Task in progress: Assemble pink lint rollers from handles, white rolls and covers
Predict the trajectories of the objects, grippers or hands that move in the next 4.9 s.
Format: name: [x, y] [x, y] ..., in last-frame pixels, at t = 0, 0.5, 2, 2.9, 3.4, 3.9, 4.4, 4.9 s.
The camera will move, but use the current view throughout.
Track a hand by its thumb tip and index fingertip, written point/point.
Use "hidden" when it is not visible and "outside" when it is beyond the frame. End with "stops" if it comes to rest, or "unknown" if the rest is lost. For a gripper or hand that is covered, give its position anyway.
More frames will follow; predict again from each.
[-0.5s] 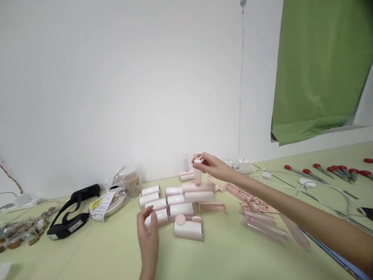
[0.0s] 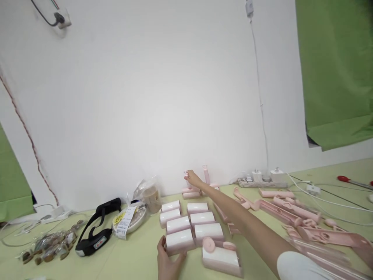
white lint roll: [180, 240] [177, 243] [301, 252] [307, 279] [270, 238] [267, 233] [286, 249] [252, 243]
translucent roller cover: [181, 249] [180, 255] outside stops
round pink end cap: hidden hidden [286, 251] [272, 232] [246, 215] [251, 223] [287, 259] hidden
round pink end cap: hidden hidden [302, 278] outside [304, 267] [294, 242] hidden hidden
left hand: [180, 248]/[164, 236] [176, 242]/[163, 234] [281, 250]/[275, 232] [280, 240]/[275, 225] [255, 223]/[248, 207] [263, 234]/[256, 213] [294, 275]/[280, 242] [247, 219]/[237, 215]
right hand: [182, 174]/[182, 171] [225, 221]/[218, 217] [296, 246]/[286, 248] [302, 267]/outside [296, 238]/[282, 238] [299, 245]/[279, 225] [308, 272]/[278, 224] [257, 242]/[241, 200]

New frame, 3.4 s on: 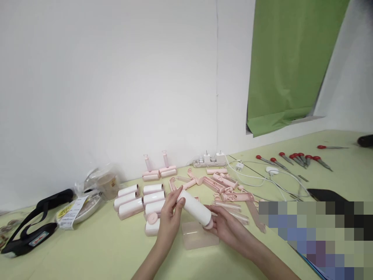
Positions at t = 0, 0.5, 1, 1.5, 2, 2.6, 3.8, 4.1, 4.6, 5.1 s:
white lint roll: [195, 208] [194, 204] [204, 214] [183, 214] [149, 197] [171, 202] [177, 226] [187, 237] [190, 240] [192, 231]
round pink end cap: [180, 194] [181, 199] [200, 221] hidden hidden hidden hidden hidden hidden hidden
round pink end cap: [209, 224] [208, 208] hidden hidden hidden hidden hidden hidden hidden hidden
pink roller frame: [173, 185] [173, 185] [173, 185] [173, 185] [169, 185] [179, 200] [188, 233] [200, 244] [206, 243] [203, 230]
left hand: [184, 199]/[184, 187] [188, 207]/[186, 192] [202, 231]/[197, 211] [179, 197]/[178, 193] [143, 186]/[144, 185] [165, 190]/[165, 188] [190, 237]/[180, 198] [200, 265]/[195, 217] [199, 264]/[200, 217] [202, 242]/[195, 207]
right hand: [210, 205]/[202, 207] [209, 210]/[203, 198] [208, 227]/[204, 196] [184, 212]/[181, 182] [165, 178]/[166, 177] [176, 191]/[172, 193] [193, 220]/[188, 207] [210, 232]/[205, 232] [215, 231]/[216, 233] [206, 225]/[199, 227]

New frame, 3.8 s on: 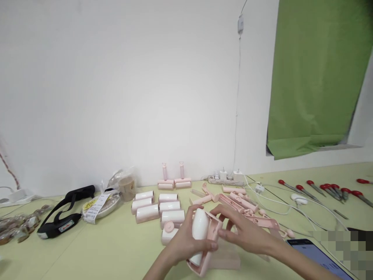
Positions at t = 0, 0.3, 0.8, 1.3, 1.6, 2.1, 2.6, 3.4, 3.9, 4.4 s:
white lint roll: [199, 235] [208, 249] [214, 251] [214, 243] [246, 237] [222, 267] outside outside outside outside
translucent roller cover: [224, 257] [224, 257] [224, 257] [224, 257] [224, 257] outside outside outside outside outside
pink roller frame: [210, 245] [222, 260] [229, 258] [225, 245] [254, 230] [218, 252] [218, 266] [218, 267] [215, 270] [208, 272]
translucent pink handle tube: hidden hidden hidden hidden hidden hidden hidden [243, 232] [219, 258] hidden
left hand: [214, 247]/[201, 208] [225, 279]/[217, 230] [225, 276]/[224, 229] [226, 256]/[218, 219] outside/[214, 219] outside/[205, 265] outside/[199, 249] outside/[203, 256] outside/[202, 256] outside/[203, 267]
right hand: [217, 231]/[210, 218] [234, 248]/[228, 247] [240, 247]/[240, 250] [230, 238]/[221, 241] [250, 219]/[243, 213] [221, 258]/[209, 241] [215, 219]/[211, 220] [243, 242]/[243, 239] [228, 254]/[233, 264] unknown

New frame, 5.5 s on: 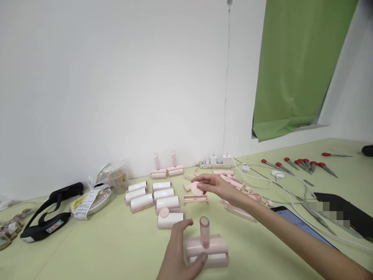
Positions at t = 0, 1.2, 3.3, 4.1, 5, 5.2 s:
white lint roll: [209, 258] [215, 256] hidden [217, 265] [191, 163] [191, 169]
translucent roller cover: [210, 264] hidden hidden [217, 264] [190, 165] [190, 170]
pink roller frame: [206, 246] [215, 244] hidden [215, 255] [191, 159] [191, 164]
translucent pink handle tube: [205, 232] [202, 229] hidden hidden [189, 152] [190, 157]
pink handle loop cap: hidden [235, 184] [207, 217] [205, 217] [189, 145] [191, 150]
left hand: [200, 256]/[192, 221] [214, 225]/[207, 232] unknown
right hand: [197, 185]/[191, 182] [235, 184]/[236, 186] [198, 226]/[182, 233] [195, 219]/[191, 218] [185, 146]/[184, 144] [187, 148]/[187, 146]

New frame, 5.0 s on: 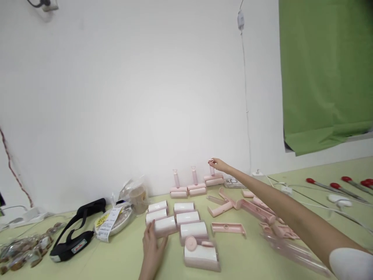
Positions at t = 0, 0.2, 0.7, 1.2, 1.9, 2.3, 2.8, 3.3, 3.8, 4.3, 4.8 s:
white lint roll: [165, 225] [163, 227] [161, 231] [246, 255] [262, 235] [280, 224] [262, 248] [267, 271] [271, 275] [270, 271] [246, 236]
translucent roller cover: [166, 233] [164, 235] [163, 241] [237, 261] [236, 230] [269, 279] outside stops
round pink end cap: hidden hidden hidden hidden [251, 234] [264, 222] [245, 238] [243, 230] [247, 235] [247, 232] [238, 229]
round pink end cap: hidden hidden hidden hidden hidden hidden [250, 256] [256, 279] [258, 277] [257, 271] hidden
left hand: [161, 235]/[154, 223] [161, 237]/[153, 223] [158, 231]/[148, 226] [244, 230]/[231, 231] [232, 215]/[220, 202] outside/[241, 260] [245, 233]/[243, 233] [239, 224]/[242, 221] [244, 227]/[251, 227] [248, 237]/[247, 222] [242, 239]/[236, 214]
right hand: [206, 162]/[205, 160] [208, 164]/[208, 162] [219, 201]/[214, 194] [247, 230]/[226, 244] [262, 219]/[251, 222] [282, 209]/[265, 208] [261, 227]/[242, 221] [253, 243]/[240, 256] [254, 244]/[241, 258] [258, 236]/[253, 263] [261, 223]/[246, 225]

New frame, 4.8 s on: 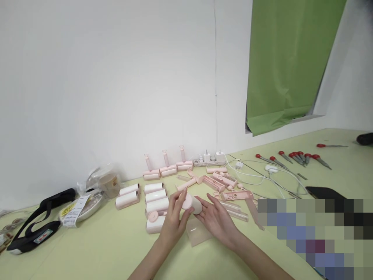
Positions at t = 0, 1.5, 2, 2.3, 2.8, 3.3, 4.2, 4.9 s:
white lint roll: [194, 205] [168, 200] [184, 207] [186, 210] [199, 234] [200, 233] [200, 229] [204, 246]
translucent roller cover: [200, 233] [200, 233] [200, 233] [200, 233] hidden hidden [205, 239] [205, 251]
round pink end cap: hidden [174, 211] [188, 225] hidden hidden hidden hidden hidden
pink roller frame: [186, 184] [193, 185] [190, 207] [195, 215] [206, 248] [208, 249] [197, 216] [201, 234]
left hand: [189, 208]/[187, 190] [161, 188]/[164, 190] [176, 191]/[179, 189] [196, 203]/[187, 189] [216, 261]/[207, 212] [214, 256]/[208, 212] [197, 247]/[182, 213] [192, 257]/[195, 234]
right hand: [206, 194]/[195, 197] [189, 176]/[185, 178] [188, 190]/[187, 195] [195, 193]/[194, 192] [220, 225]/[216, 226] [219, 222]/[217, 224] [203, 218]/[194, 209] [188, 181]/[188, 180]

